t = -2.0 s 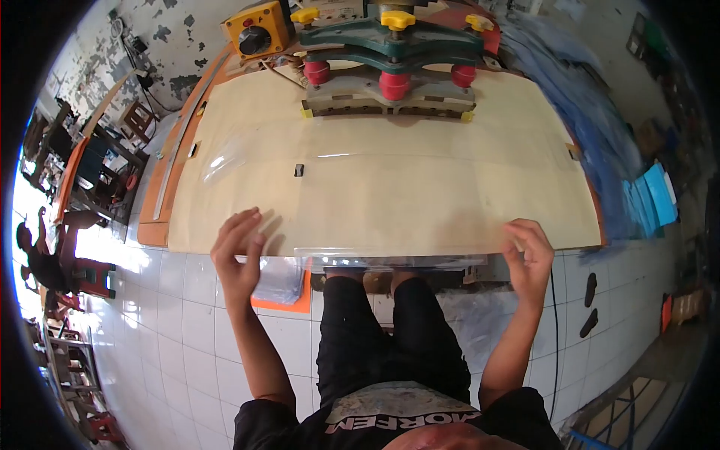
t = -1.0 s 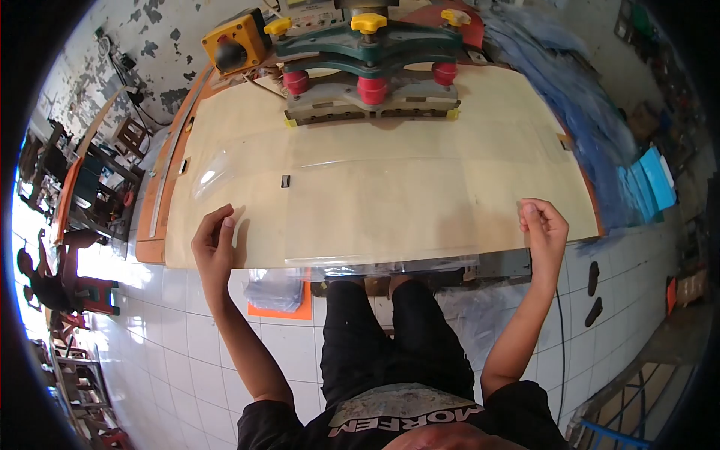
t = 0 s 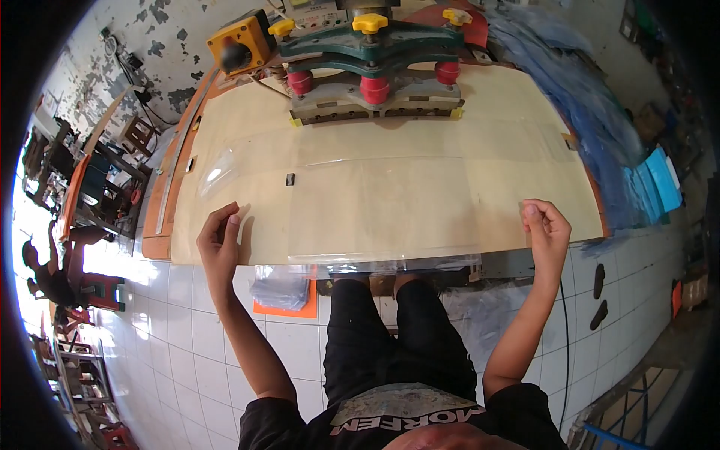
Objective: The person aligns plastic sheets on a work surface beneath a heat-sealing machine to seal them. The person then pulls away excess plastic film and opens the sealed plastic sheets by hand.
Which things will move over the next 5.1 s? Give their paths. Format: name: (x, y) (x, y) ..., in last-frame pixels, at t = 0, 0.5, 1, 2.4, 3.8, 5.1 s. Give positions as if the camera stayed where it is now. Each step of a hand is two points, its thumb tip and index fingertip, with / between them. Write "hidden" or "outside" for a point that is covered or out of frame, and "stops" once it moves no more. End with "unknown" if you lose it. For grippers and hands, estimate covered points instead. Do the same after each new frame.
clear plastic sheet: (380, 192) (379, 192) (380, 195) (329, 209) (341, 222) (385, 238)
left hand: (233, 216)/(234, 206) (233, 216)/(234, 206) (234, 217)/(236, 207) (234, 218)/(233, 210) (240, 208)/(238, 196) (216, 161)/(219, 178)
right hand: (529, 205)/(525, 204) (529, 206)/(525, 204) (527, 201)/(523, 201) (642, 256)/(636, 235) (496, 152)/(500, 148) (575, 144)/(568, 156)

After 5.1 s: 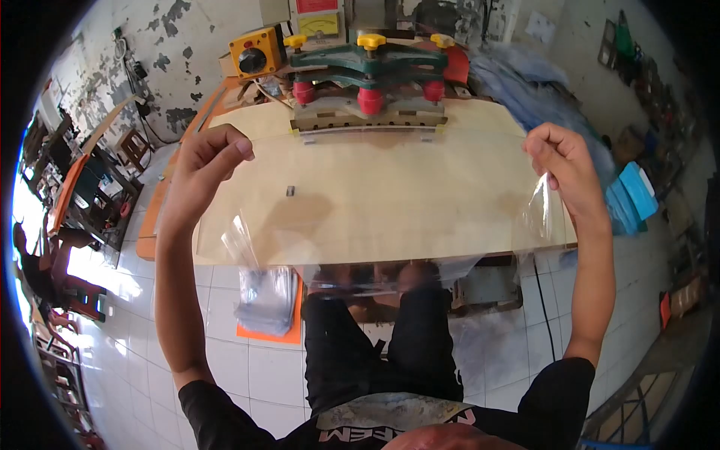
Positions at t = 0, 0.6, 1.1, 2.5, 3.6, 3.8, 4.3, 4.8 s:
clear plastic sheet: (380, 214) (384, 214) (386, 225) (396, 216) (372, 188) stops
left hand: (246, 145)/(244, 162) (230, 145)/(231, 161) (233, 151)/(234, 167) (383, 140)/(370, 139) (353, 156)/(361, 159) (349, 158)/(358, 161) stops
right hand: (530, 141)/(527, 153) (551, 151)/(542, 166) (549, 154)/(541, 174) (419, 152)/(418, 148) (396, 160)/(398, 166) stops

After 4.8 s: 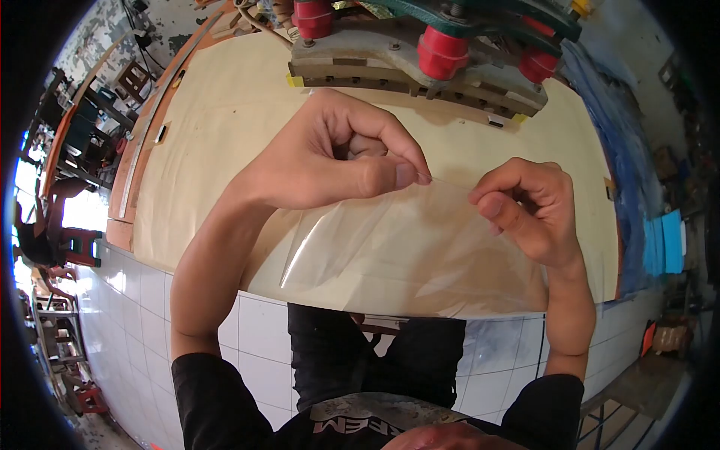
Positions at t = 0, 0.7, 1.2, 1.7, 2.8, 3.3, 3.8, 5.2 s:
clear plastic sheet: (422, 250) (424, 248) (423, 249) (426, 254) (442, 257) stops
left hand: (391, 179)/(398, 178) (403, 164)/(404, 173) (404, 164)/(403, 172) (413, 188)/(395, 193) unknown
right hand: (481, 204)/(479, 202) (481, 202)/(466, 182) (477, 201)/(448, 180) (479, 202)/(470, 183) (511, 209)/(504, 221) (509, 220)/(505, 222) stops

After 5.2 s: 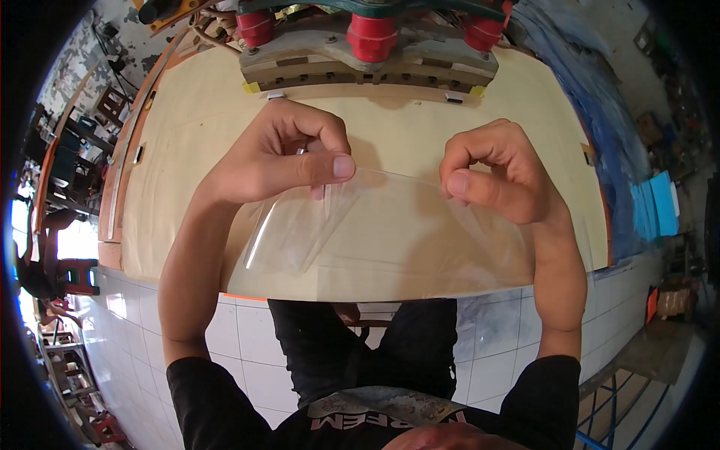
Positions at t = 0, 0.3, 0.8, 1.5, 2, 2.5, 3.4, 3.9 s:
clear plastic sheet: (386, 237) (383, 240) (377, 255) (346, 258) (352, 245) (366, 236) (366, 234) (374, 232)
left hand: (344, 168)/(328, 177) (341, 173)/(328, 182) (342, 223)/(368, 208) (337, 221)/(344, 215) (326, 174)/(330, 178) (321, 178)/(324, 178) (321, 185)/(323, 177) (320, 173)/(319, 168)
right hand: (457, 184)/(458, 193) (452, 185)/(450, 195) (431, 197)/(434, 202) (360, 189)/(369, 186) (363, 151)/(372, 158) (435, 173)/(438, 175) (455, 172)/(459, 183) (468, 168)/(460, 180)

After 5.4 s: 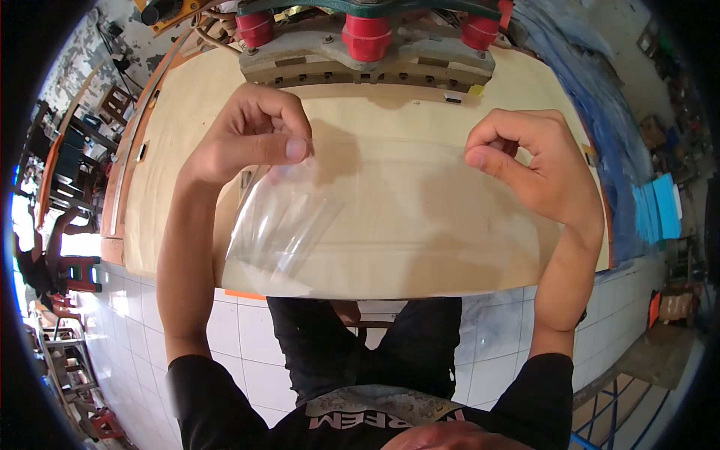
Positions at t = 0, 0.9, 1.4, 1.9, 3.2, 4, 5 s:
clear plastic sheet: (380, 223) (373, 238) (375, 223) (407, 218) (401, 221) (419, 217) (364, 237)
left hand: (295, 147)/(297, 148) (330, 190)/(333, 191) (308, 163)/(310, 164) (309, 165)/(313, 165) (305, 165)/(309, 164) (292, 157)/(299, 154) (305, 161)/(315, 162)
right hand: (476, 157)/(484, 153) (449, 169)/(457, 169) (464, 146)/(473, 151) (495, 158)/(500, 161) (520, 161)/(518, 166) (549, 175)/(527, 170) unknown

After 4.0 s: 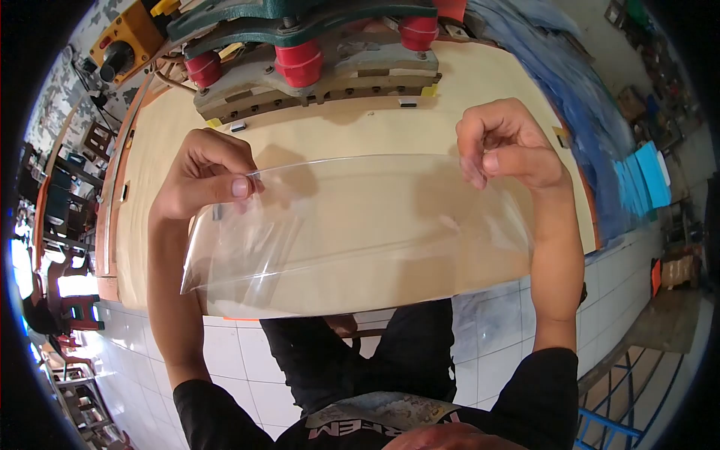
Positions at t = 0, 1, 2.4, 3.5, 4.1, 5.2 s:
clear plastic sheet: (362, 234) (315, 259) (325, 252) (360, 226) (362, 220) (354, 221)
left hand: (242, 192)/(251, 187) (252, 195)/(262, 194) (253, 198)/(259, 198) (218, 178)/(228, 178) stops

